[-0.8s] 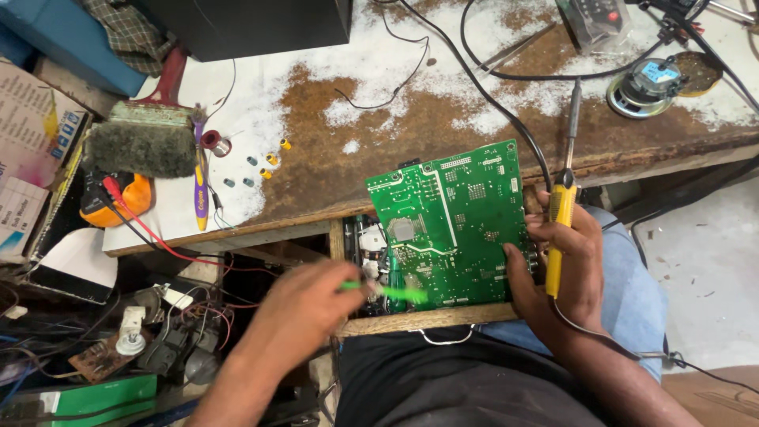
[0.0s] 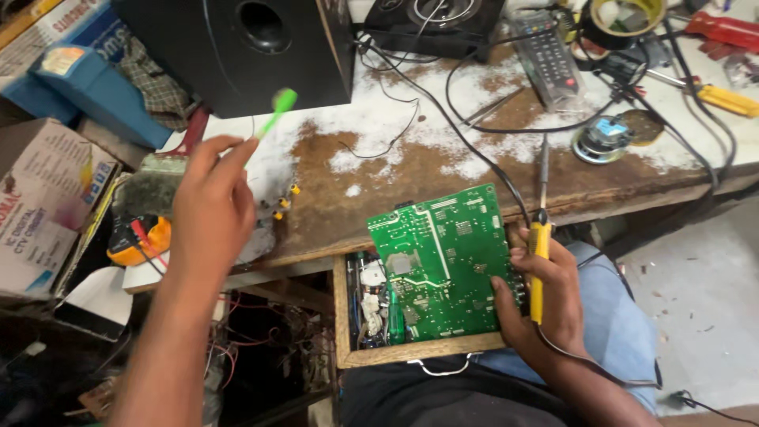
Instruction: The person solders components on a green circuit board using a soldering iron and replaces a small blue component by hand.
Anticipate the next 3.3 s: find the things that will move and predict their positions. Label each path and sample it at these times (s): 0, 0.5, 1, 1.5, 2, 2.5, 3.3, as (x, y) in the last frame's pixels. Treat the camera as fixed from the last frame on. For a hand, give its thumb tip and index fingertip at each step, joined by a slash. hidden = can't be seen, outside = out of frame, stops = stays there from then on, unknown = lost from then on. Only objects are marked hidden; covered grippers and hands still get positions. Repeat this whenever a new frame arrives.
green toothbrush: (266, 128) (319, 130) (308, 140) stops
yellow-handled soldering iron: (541, 235) outside outside outside stops
left hand: (241, 180)/(256, 151) (297, 138)/(313, 123) (300, 232)/(301, 206) (388, 295)/(387, 278) (400, 274)/(394, 262) (410, 268)/(396, 270) (409, 274)/(395, 273)
right hand: (499, 280)/(523, 261) outside outside (679, 266)/(681, 258) (546, 285)/(545, 261) (528, 289)/(529, 262) (525, 292)/(529, 265)

